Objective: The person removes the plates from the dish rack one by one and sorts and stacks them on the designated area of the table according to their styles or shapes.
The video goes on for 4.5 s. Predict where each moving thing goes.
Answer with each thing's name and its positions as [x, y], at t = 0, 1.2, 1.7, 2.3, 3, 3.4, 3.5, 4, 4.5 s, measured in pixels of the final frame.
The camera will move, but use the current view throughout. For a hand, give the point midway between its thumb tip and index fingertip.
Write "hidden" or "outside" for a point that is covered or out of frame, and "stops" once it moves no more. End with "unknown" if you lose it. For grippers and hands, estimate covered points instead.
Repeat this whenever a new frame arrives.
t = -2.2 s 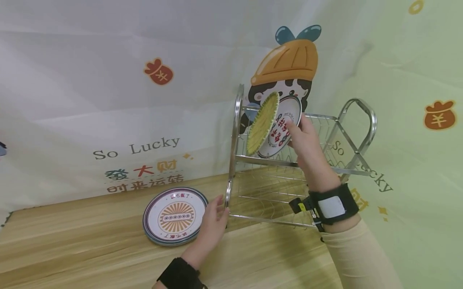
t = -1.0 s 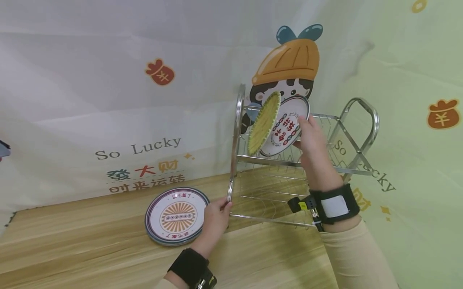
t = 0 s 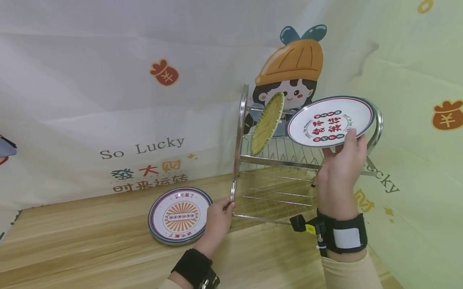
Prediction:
white plate with red Chinese characters and teal rim: [331, 121] [334, 142] [327, 146] [310, 154] [269, 167] [252, 174] [248, 177] [239, 181] [225, 179]
left hand: [231, 198] [231, 198] [228, 196] [209, 180] [200, 169] [204, 170] [204, 172] [199, 178] [185, 178]
right hand: [341, 125] [357, 152] [353, 154] [338, 160] [301, 166] [283, 170] [278, 172] [266, 173] [267, 164]

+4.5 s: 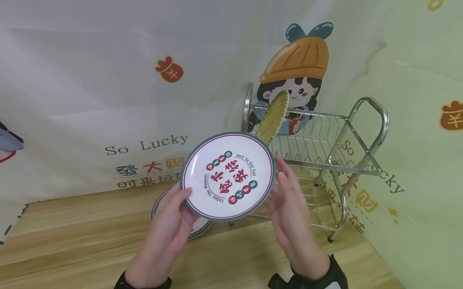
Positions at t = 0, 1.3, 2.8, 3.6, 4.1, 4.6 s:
white plate with red Chinese characters and teal rim: [229, 177] [185, 190] [171, 204] [181, 213] stops
left hand: [189, 175] [150, 186] [145, 204] [159, 209] stops
right hand: [271, 163] [275, 127] [270, 110] stops

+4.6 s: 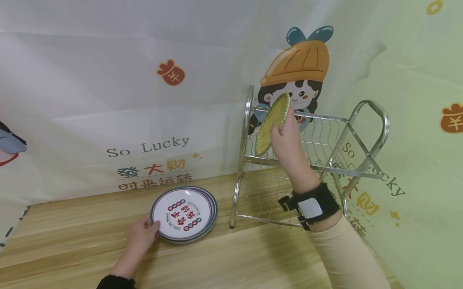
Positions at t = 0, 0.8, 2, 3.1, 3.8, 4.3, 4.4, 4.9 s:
left hand: [157, 212] [153, 211] [207, 192] [233, 194] stops
right hand: [270, 114] [270, 113] [271, 114] [271, 114] [271, 115] [273, 111] [273, 111] [287, 113]

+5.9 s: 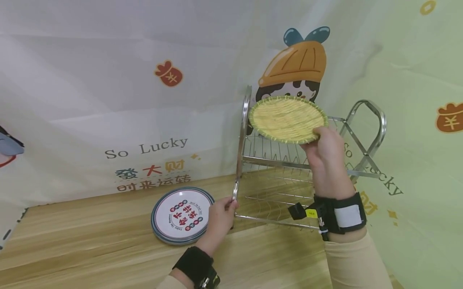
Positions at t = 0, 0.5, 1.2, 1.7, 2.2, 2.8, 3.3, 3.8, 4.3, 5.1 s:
yellow woven-pattern plate with green rim: [288, 120] [287, 122] [291, 124] [288, 127] [259, 139] [226, 159] [213, 161] [189, 165] [172, 177] [137, 214]
left hand: [232, 196] [232, 196] [222, 187] [214, 168] [206, 159] [194, 161] [179, 166] [158, 170] [145, 180] [118, 220]
right hand: [303, 122] [302, 126] [306, 128] [305, 132] [282, 137] [252, 150] [256, 143] [260, 147] [256, 161] [256, 161]

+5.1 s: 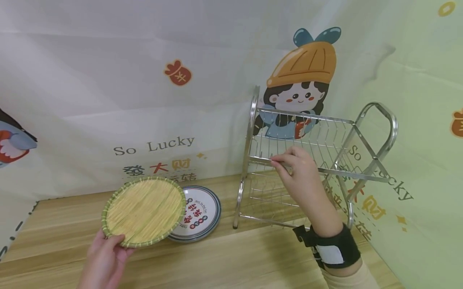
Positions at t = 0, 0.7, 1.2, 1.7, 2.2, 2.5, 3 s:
yellow woven-pattern plate with green rim: [144, 211] [115, 246] [112, 248] [118, 244] [119, 244] [119, 244] hidden
left hand: [125, 216] [100, 256] [98, 257] [105, 252] [106, 258] [103, 261] unknown

